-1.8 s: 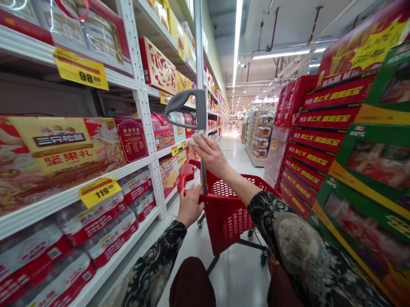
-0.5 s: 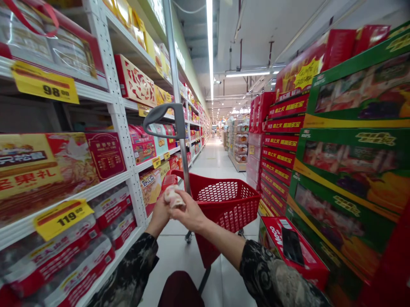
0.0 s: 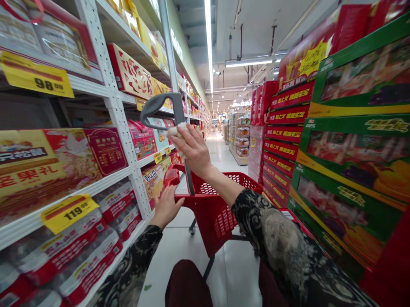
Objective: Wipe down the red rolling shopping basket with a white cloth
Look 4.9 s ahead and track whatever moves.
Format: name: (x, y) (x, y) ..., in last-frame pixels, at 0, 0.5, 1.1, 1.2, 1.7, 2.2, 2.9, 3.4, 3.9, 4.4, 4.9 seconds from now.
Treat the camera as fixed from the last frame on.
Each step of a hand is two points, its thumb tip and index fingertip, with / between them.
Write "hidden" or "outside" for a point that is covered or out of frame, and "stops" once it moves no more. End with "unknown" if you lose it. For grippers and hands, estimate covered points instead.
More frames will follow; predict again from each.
white cloth: (176, 132) (182, 181) (183, 189) (180, 187) (184, 182) (183, 172) (183, 180) (187, 186) (199, 211) (198, 222) (199, 217)
left hand: (180, 196)/(177, 185) (177, 206)/(176, 189) (179, 209)/(175, 189) (180, 209)/(175, 189) (181, 208)/(175, 190) (182, 206)/(176, 191) (181, 209)/(176, 191) (181, 210)/(176, 192) (181, 212)/(176, 193) (185, 224)/(186, 204) (195, 215)/(201, 208)
right hand: (181, 149)/(172, 141) (186, 191)/(178, 188) (191, 202)/(183, 197) (190, 198)/(181, 193) (191, 194)/(181, 188) (188, 185)/(178, 178) (189, 194)/(181, 189) (192, 197)/(184, 192) (201, 220)/(194, 214) (199, 232)/(192, 227) (197, 225)/(194, 211)

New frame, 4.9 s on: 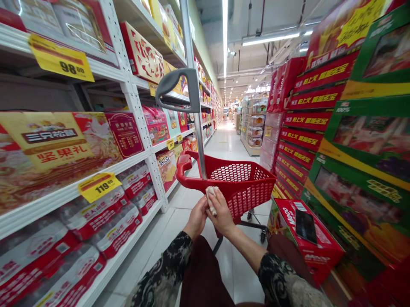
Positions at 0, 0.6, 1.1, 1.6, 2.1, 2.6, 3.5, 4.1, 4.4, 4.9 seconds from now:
white cloth: (211, 199) (213, 205) (211, 188) (213, 185) (216, 207) (212, 194) (217, 208) (213, 183) (219, 183) (236, 183)
left hand: (207, 197)/(213, 191) (197, 212)/(201, 194) (197, 209)/(202, 191) (198, 209)/(204, 192) (200, 214)/(208, 198) (197, 211)/(203, 194) (197, 208)/(201, 190) (194, 187)/(193, 177) (202, 190)/(202, 182) (211, 192)/(213, 181)
right hand: (209, 206)/(207, 192) (210, 215)/(204, 212) (209, 199)/(203, 194) (215, 197)/(208, 189) (216, 214)/(210, 210) (210, 207)/(203, 201) (217, 213)/(209, 209) (217, 187)/(211, 176) (223, 186)/(216, 176) (238, 182)/(232, 177)

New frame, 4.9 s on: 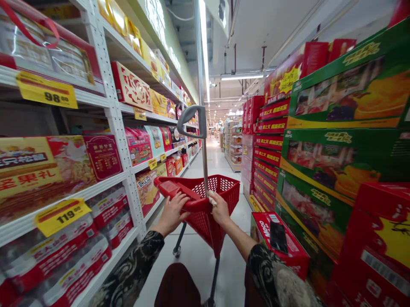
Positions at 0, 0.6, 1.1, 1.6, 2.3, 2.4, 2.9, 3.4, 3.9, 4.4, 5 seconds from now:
red rolling shopping basket: (204, 205) (207, 208) (213, 206) stops
white cloth: (211, 200) (225, 194) (219, 197) (231, 194) (231, 194) (227, 193) (221, 198) (233, 190) (220, 191) (214, 192) (198, 194)
left hand: (187, 210)/(189, 199) (201, 207)/(204, 191) (211, 207)/(213, 192) (211, 210)/(213, 193) (216, 205)/(212, 191) (214, 203)/(209, 190) (215, 201)/(214, 187) (236, 202)/(237, 189) (219, 197)/(221, 189) (216, 198)/(217, 190) (198, 197)/(198, 189)
right hand: (213, 199)/(207, 194) (227, 195)/(219, 196) (220, 203)/(215, 195) (232, 198)/(228, 189) (232, 201)/(228, 190) (229, 203)/(225, 191) (221, 204)/(221, 185) (241, 197)/(236, 187) (234, 194)/(229, 188) (233, 197)/(230, 192) (236, 198)/(230, 198)

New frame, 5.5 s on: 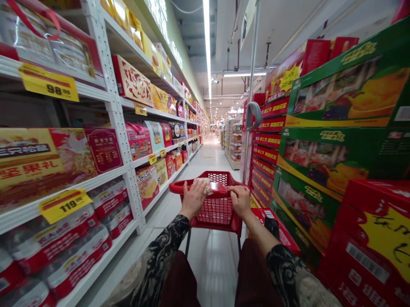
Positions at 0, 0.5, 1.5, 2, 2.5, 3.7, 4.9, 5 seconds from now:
white cloth: (206, 188) (211, 187) (222, 188) (213, 187) (184, 187) (208, 187) (221, 190) (213, 189)
left hand: (207, 191)/(210, 183) (210, 191)/(213, 183) (223, 195)/(227, 186) (214, 194)/(217, 184) (186, 190)/(187, 182) (208, 193)/(211, 184) (222, 196)/(226, 186) (211, 194)/(214, 184)
right hand: (233, 191)/(227, 192) (233, 191)/(228, 187) (231, 188)/(227, 184) (232, 188)/(228, 183) (234, 188)/(229, 182) (233, 189)/(228, 183) (230, 188)/(225, 182) (230, 189)/(225, 183)

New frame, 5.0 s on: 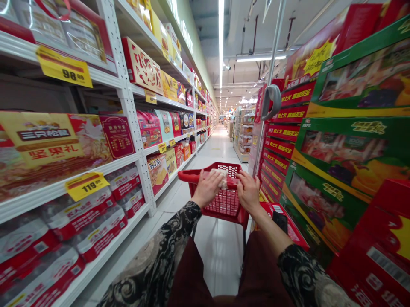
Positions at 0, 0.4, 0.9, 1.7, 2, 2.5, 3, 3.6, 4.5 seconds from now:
red rolling shopping basket: (219, 193) (218, 192) (220, 191) (217, 190) (219, 190) (216, 186) (219, 181) (224, 173) (222, 166)
white cloth: (222, 180) (222, 180) (205, 179) (202, 174) (206, 176) (209, 174) (213, 176) (224, 172) (232, 170)
left hand: (220, 185)/(224, 176) (222, 184)/(226, 175) (205, 182)/(208, 173) (202, 175)/(203, 170) (204, 179)/(204, 171) (207, 178)/(209, 170) (211, 178)/(213, 171) (220, 175)/(223, 169) (231, 174)/(235, 170)
right hand: (240, 181)/(235, 175) (243, 182)/(239, 175) (246, 183)/(243, 176) (247, 181)/(245, 171) (249, 178)/(248, 169) (217, 175)/(216, 168) (228, 170)/(226, 164) (233, 170)/(230, 164) (246, 168)/(242, 162)

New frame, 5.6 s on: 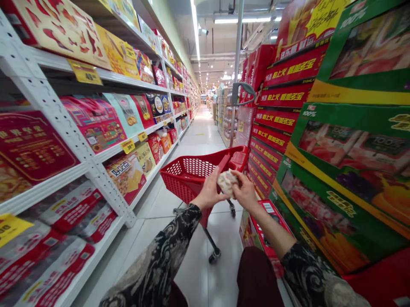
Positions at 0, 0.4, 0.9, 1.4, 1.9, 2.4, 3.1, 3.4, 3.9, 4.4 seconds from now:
red rolling shopping basket: (200, 181) (200, 181) (199, 182) (199, 185) (202, 187) stops
white cloth: (226, 182) (233, 170) (239, 170) (232, 176) (228, 177) (226, 186) (225, 203) (232, 188) (229, 197) (224, 213)
left hand: (227, 194)/(220, 170) (218, 188)/(216, 179) (217, 191)/(214, 178) (212, 194)/(214, 180) (211, 199)/(219, 182) (215, 201)/(220, 182) unknown
right hand: (237, 181)/(233, 169) (238, 170)/(232, 165) (244, 176)/(237, 171) (235, 185)/(230, 176) (229, 189)/(223, 182) (232, 201)/(224, 195) (233, 212)/(225, 206) (241, 203)/(232, 194) (238, 209)/(229, 202) (229, 218)/(222, 214)

